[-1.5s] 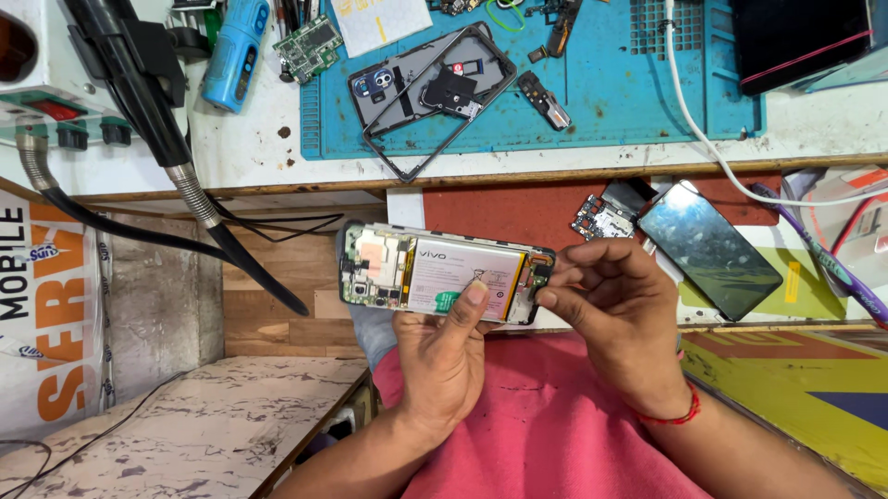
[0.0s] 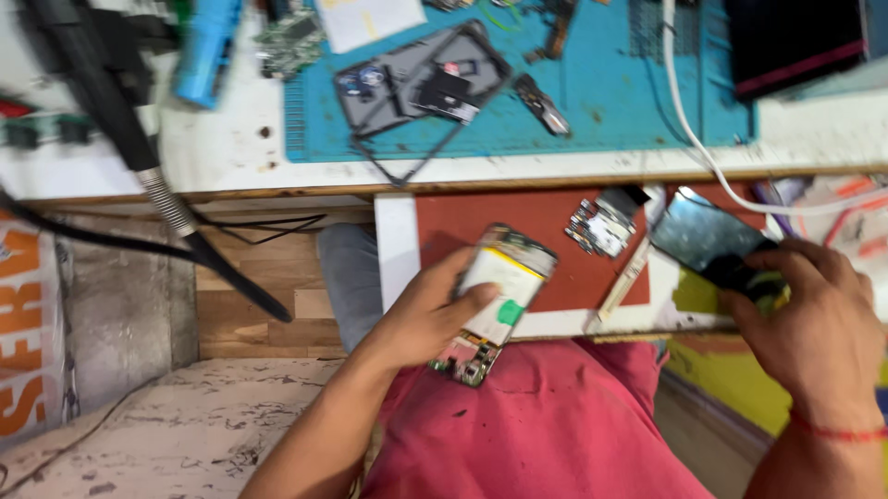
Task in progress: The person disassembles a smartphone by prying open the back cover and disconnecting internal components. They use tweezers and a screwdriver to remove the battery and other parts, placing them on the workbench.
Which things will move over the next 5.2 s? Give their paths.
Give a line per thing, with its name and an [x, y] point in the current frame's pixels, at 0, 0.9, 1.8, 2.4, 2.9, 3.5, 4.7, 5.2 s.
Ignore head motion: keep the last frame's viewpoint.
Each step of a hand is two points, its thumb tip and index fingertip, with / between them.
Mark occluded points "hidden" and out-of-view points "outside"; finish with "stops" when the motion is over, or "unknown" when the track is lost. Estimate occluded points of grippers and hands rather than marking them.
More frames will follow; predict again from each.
opened Vivo smartphone with exposed battery: [494, 304] [484, 273] [484, 273] [484, 273] [484, 273] [484, 273] [483, 274] [513, 368]
long metal tweezers: hidden hidden hidden hidden hidden hidden [710, 317] [705, 371]
left hand: [498, 288]/[505, 255] outside outside outside outside outside [510, 299]/[496, 241] [529, 352]/[534, 319]
right hand: [724, 295]/[754, 266] [649, 282]/[665, 285] [631, 282]/[651, 282] [626, 289]/[642, 289] [626, 292]/[641, 291] [635, 295]/[649, 300] [681, 310]/[675, 301] [655, 351]/[654, 321]

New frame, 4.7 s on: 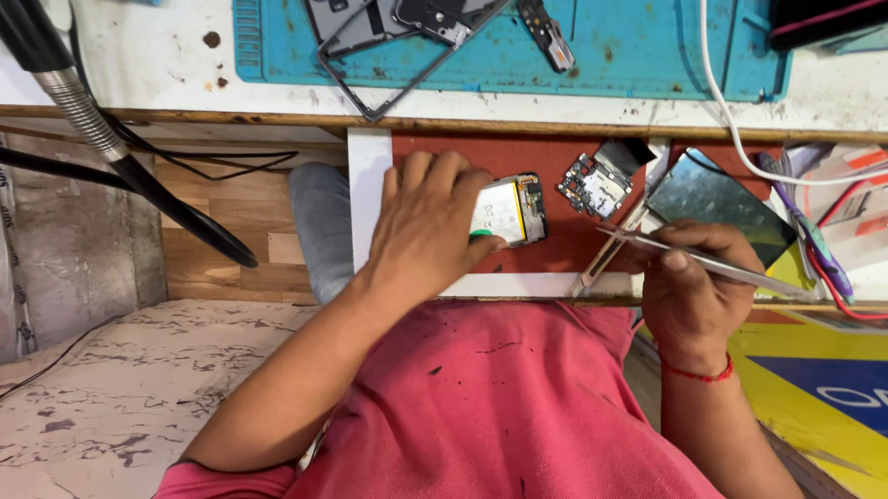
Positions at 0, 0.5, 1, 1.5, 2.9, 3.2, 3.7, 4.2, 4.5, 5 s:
opened Vivo smartphone with exposed battery: [469, 218] [498, 312] [475, 315] [447, 324] [459, 334] [458, 334] [460, 334] [461, 324] [464, 315] [474, 303]
long metal tweezers: [708, 262] [703, 312] [660, 315] [670, 322] [662, 296] [674, 324] [647, 282] [656, 302] [638, 275] [664, 326]
left hand: [497, 245]/[483, 181] [515, 295]/[521, 262] [495, 307]/[513, 277] [476, 328]/[503, 299] [487, 343]/[496, 321] [468, 336]/[483, 324] [467, 335]/[476, 329] [483, 325]/[503, 306] [495, 307]/[525, 288] [501, 319]/[540, 287]
right hand: [678, 254]/[671, 247] [650, 291]/[650, 262] [603, 312]/[606, 291] [604, 322]/[613, 301] [596, 314]/[586, 308] [603, 321]/[589, 314] [594, 296]/[578, 301] [598, 304]/[584, 308] [598, 279]/[583, 284] [600, 316]/[595, 314]

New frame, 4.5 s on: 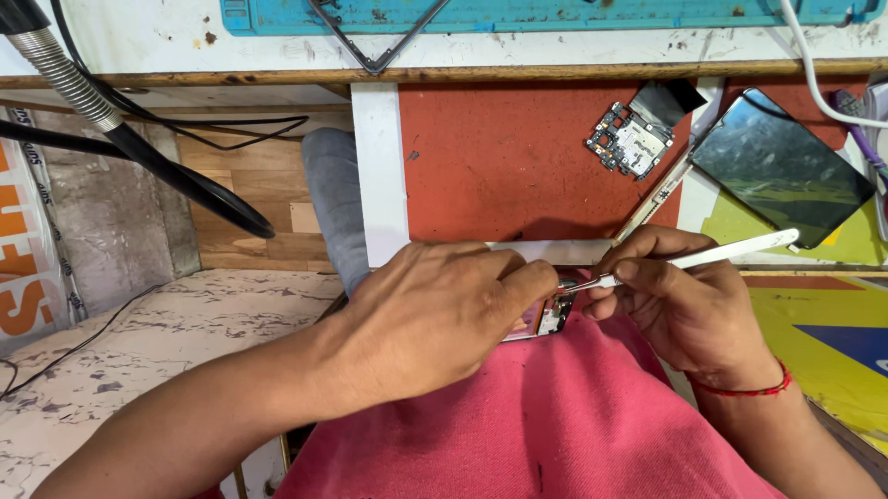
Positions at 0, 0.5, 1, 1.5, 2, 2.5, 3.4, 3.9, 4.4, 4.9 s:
opened Vivo smartphone with exposed battery: [475, 312] [486, 298] [489, 295] [491, 294] [489, 295] [486, 295] [481, 297] stops
long metal tweezers: [683, 262] [714, 323] [713, 311] [706, 304] [708, 311] [736, 358] [741, 335] [740, 351] [739, 348] [741, 365]
left hand: [509, 304]/[544, 282] [516, 317]/[561, 280] [542, 311]/[559, 286] [543, 308]/[558, 284] [536, 307]/[551, 284] [531, 305]/[550, 284] [527, 312]/[550, 281] [521, 310]/[547, 281] [528, 313]/[549, 292] [521, 312]/[546, 275]
right hand: [633, 266]/[615, 271] [635, 311]/[629, 307] [637, 309]/[628, 305] [635, 302]/[623, 305] [630, 306]/[621, 306] [657, 331]/[678, 317] [632, 310]/[642, 300] [624, 312]/[633, 304] [622, 310]/[639, 307] [620, 352]/[613, 321]

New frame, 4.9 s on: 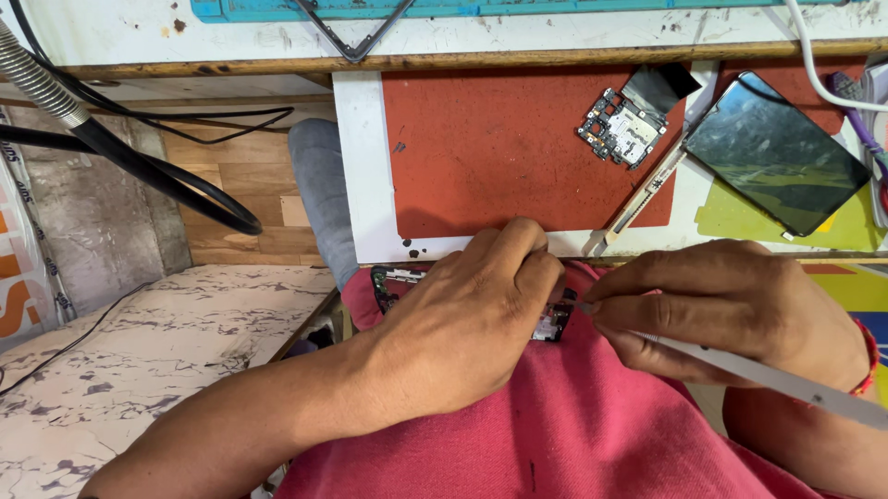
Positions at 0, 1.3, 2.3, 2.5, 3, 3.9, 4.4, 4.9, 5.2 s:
opened Vivo smartphone with exposed battery: [473, 302] [498, 263] [476, 314] [486, 309] [489, 300] [492, 301] [487, 297] [493, 291] [496, 290]
long metal tweezers: [742, 367] [653, 347] [733, 373] [720, 395] [737, 385] [736, 320] [723, 379] [728, 411] [729, 401]
left hand: [515, 312]/[540, 274] [514, 370]/[524, 373] [539, 335]/[555, 306] [543, 338]/[555, 305] [546, 334]/[558, 313] [533, 330]/[563, 316] [536, 329]/[554, 311] [534, 325]/[552, 315] [540, 327]/[552, 318]
right hand: [617, 353]/[610, 322] [579, 336]/[593, 339] [689, 374]/[679, 312] [655, 361]/[673, 340] [665, 350]/[679, 333] [677, 342]/[665, 330] [658, 380]/[654, 364] [648, 391]/[666, 375] [653, 387]/[663, 357]

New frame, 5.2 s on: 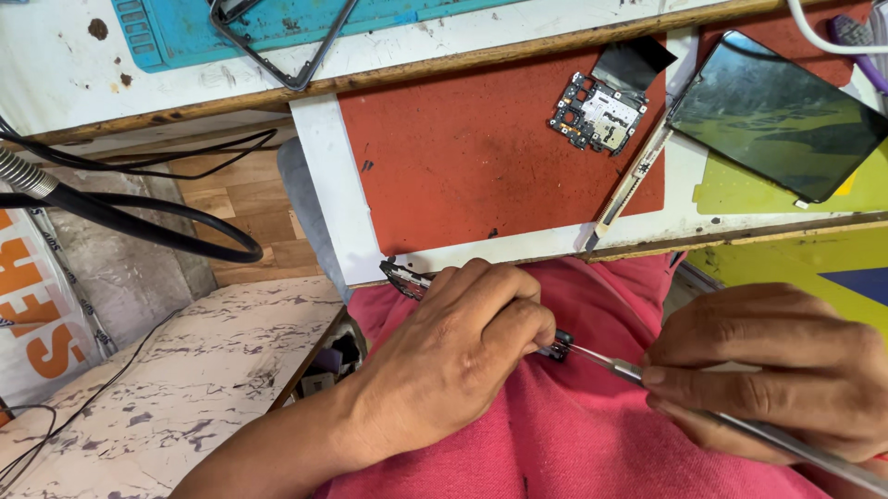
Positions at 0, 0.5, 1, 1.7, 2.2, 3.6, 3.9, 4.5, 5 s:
long metal tweezers: [733, 420] [719, 403] [718, 418] [717, 424] [720, 412] [708, 452] [714, 435] [665, 326] [685, 229]
left hand: [526, 344]/[536, 335] [532, 349]/[530, 342] [528, 347]/[533, 337] [523, 346]/[532, 333] [527, 347]/[531, 337] [530, 369]/[533, 361] [526, 361]/[532, 347] [526, 303]/[521, 266] [522, 284]/[526, 234]
right hand: [650, 404]/[654, 373] [635, 383]/[639, 361] [616, 382]/[624, 365] [620, 393]/[623, 367] [623, 396]/[619, 369] [618, 413]/[633, 398] [642, 397]/[643, 380] [574, 317]/[582, 269] [595, 238]/[598, 201]

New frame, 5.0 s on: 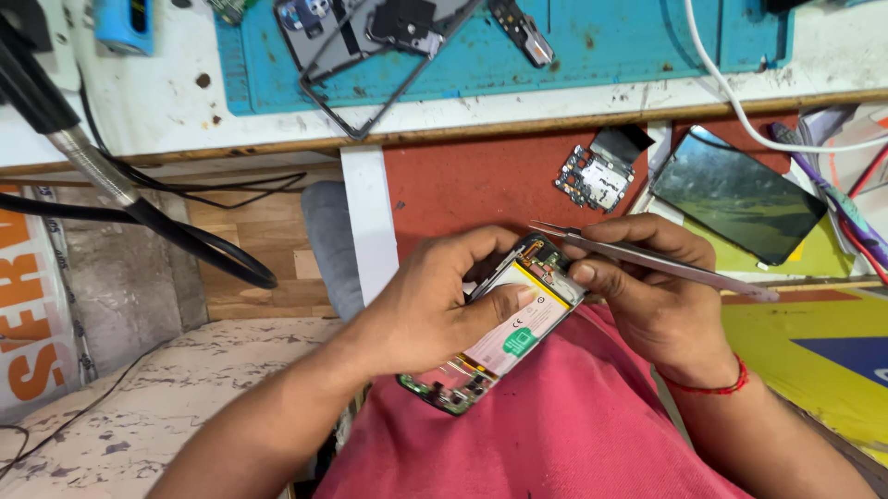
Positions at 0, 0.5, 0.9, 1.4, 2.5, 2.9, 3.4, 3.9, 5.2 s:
opened Vivo smartphone with exposed battery: [491, 324] [528, 314] [516, 332] [510, 352] [539, 324] [542, 330] [551, 328] [533, 331] [491, 358]
long metal tweezers: [655, 261] [680, 269] [643, 251] [636, 272] [634, 295] [628, 298] [667, 294] [707, 344] [743, 303]
left hand: [529, 293]/[532, 255] [524, 283]/[530, 245] [544, 303]/[561, 260] [549, 324]/[564, 292] [542, 307]/[550, 254] [552, 318]/[559, 279] [555, 310]/[563, 270] [524, 287]/[543, 260] [511, 332]/[543, 297]
right hand: [585, 265]/[588, 236] [601, 275]/[618, 260] [603, 287]/[587, 266] [614, 306]/[579, 291] [568, 294]/[580, 275] [570, 298]/[589, 285] [587, 301]/[619, 283] [644, 327]/[647, 281] [654, 315]/[650, 299]

